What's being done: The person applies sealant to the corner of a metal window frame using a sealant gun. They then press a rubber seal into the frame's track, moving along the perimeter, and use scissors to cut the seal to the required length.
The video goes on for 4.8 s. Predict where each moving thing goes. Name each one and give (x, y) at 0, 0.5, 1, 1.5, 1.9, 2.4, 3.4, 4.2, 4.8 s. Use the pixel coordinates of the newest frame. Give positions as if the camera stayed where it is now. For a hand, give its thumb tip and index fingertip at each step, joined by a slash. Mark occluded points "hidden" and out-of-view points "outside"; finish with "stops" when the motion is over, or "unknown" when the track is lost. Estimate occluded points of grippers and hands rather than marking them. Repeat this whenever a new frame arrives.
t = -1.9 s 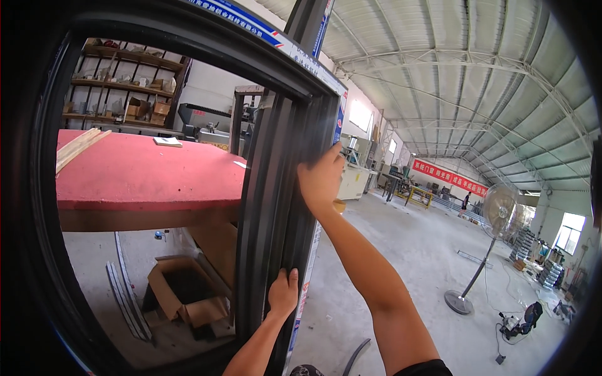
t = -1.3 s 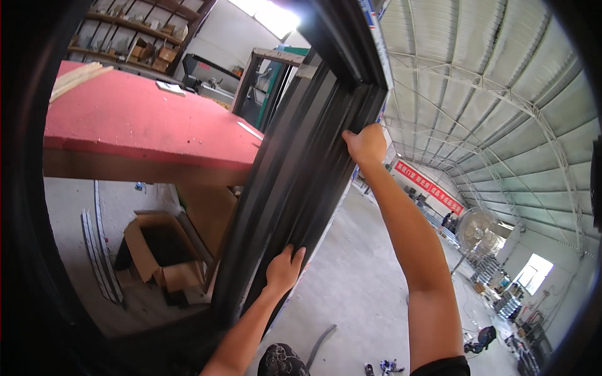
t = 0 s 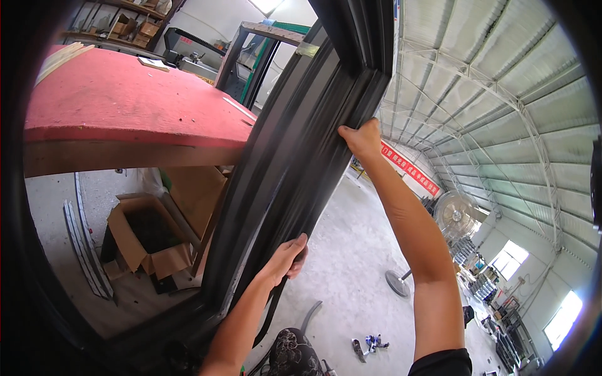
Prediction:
black rubber seal strip: (311, 202) (301, 199) (294, 205) (290, 215) (288, 220) (284, 221) (283, 223) (277, 232) (274, 235)
left hand: (304, 234)/(301, 256) (296, 230)/(292, 239) (294, 239)/(283, 242) (284, 257)/(272, 256) (287, 264)/(271, 255) (287, 270)/(270, 257) (280, 268)/(268, 257) (275, 272)/(265, 258) (276, 273)/(265, 257)
right hand: (341, 128)/(369, 123) (336, 134)/(368, 128) (330, 143)/(371, 130) (321, 163)/(363, 147) (316, 174)/(357, 156) (309, 187)/(350, 168) (308, 190)/(346, 171) (296, 208)/(334, 190) (289, 214)/(329, 196)

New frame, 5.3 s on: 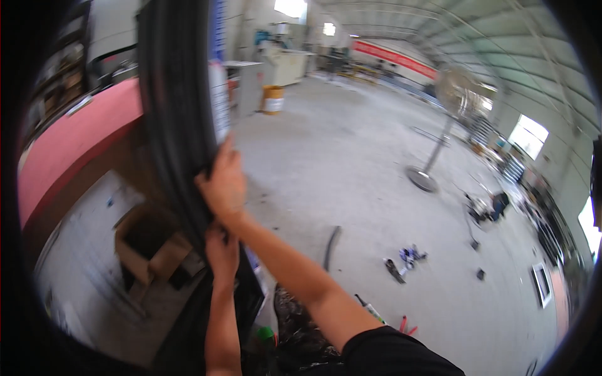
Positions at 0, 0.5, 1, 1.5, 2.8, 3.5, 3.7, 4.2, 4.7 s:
black rubber seal strip: (205, 199) (215, 184) (210, 184) (212, 183) (211, 185) (221, 204) (222, 199) (222, 206) (224, 212)
left hand: (230, 230)/(220, 217) (203, 178)/(201, 163) (198, 175)/(195, 156) (200, 170)/(196, 152) (205, 193)/(202, 173) (215, 215)/(209, 194) (215, 213)/(211, 193) (215, 220)/(212, 201) (219, 229)/(215, 210)
right hand: (207, 175)/(238, 134) (216, 194)/(240, 167) (212, 195)/(235, 170) (214, 197)/(237, 171) (216, 192)/(241, 164) (219, 210)/(244, 175) (220, 206)/(246, 174) (221, 205)/(247, 175) (223, 211)/(248, 182)

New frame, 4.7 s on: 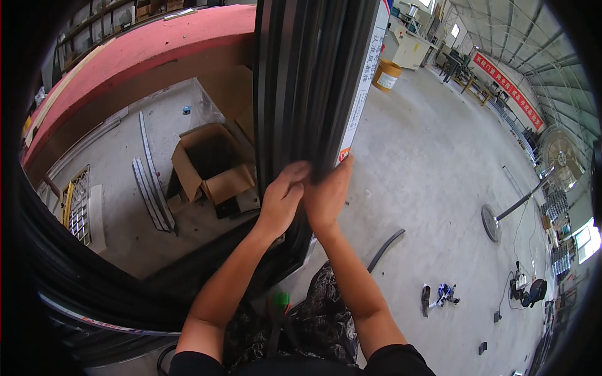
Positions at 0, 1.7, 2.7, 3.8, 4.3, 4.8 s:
black rubber seal strip: (311, 171) (305, 198) (297, 226) (292, 248) (301, 257) (301, 257)
long black rubber seal strip: (382, 251) (382, 251) (382, 251) (343, 297) (327, 305) (244, 340)
left hand: (297, 187)/(301, 164) (295, 217)/(296, 195) (296, 268)/(291, 264) (255, 274)/(250, 269) (257, 307)/(255, 300) (231, 306)/(216, 296)
right hand: (310, 169)/(352, 151) (307, 202)/(339, 181) (302, 236)/(317, 225) (354, 286)/(366, 282) (333, 289)/(342, 276) (256, 348)/(247, 342)

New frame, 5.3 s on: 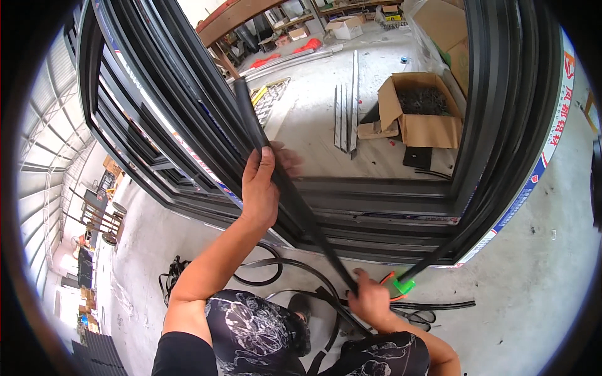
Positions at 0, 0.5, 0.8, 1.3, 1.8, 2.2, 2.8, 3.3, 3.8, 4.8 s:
long black rubber seal strip: (325, 244) (299, 239) (265, 250) (296, 253) (298, 199) (303, 178) (200, 92) (147, 41) (139, 34) (134, 14)
left hand: (268, 147)/(283, 147) (243, 140)/(274, 137) (165, 137)/(189, 126) (205, 229)/(205, 233) (264, 165)/(288, 121) (279, 145)/(287, 134) (226, 92)/(232, 83) (133, 28)/(118, 24) (125, 35)/(112, 36) outside/(103, 1)
right hand: (350, 293)/(355, 276) (344, 311)/(341, 302) (358, 324)/(360, 314) (339, 166)/(350, 161) (313, 246)/(310, 243) (337, 243)/(326, 234) (226, 122)/(227, 81) (184, 68)/(180, 49) (174, 70)/(174, 44) (135, 13)/(139, 6)

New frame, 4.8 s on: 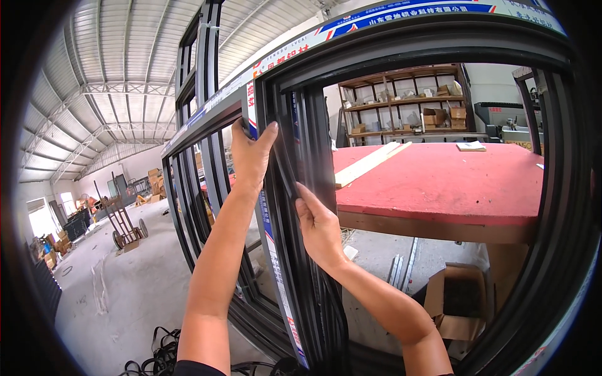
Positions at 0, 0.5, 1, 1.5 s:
long black rubber seal strip: (290, 183) (286, 179) (286, 178) (293, 161)
right hand: (300, 202)/(301, 185) (296, 199)/(295, 183) (295, 196)/(295, 182) (299, 162)/(300, 152)

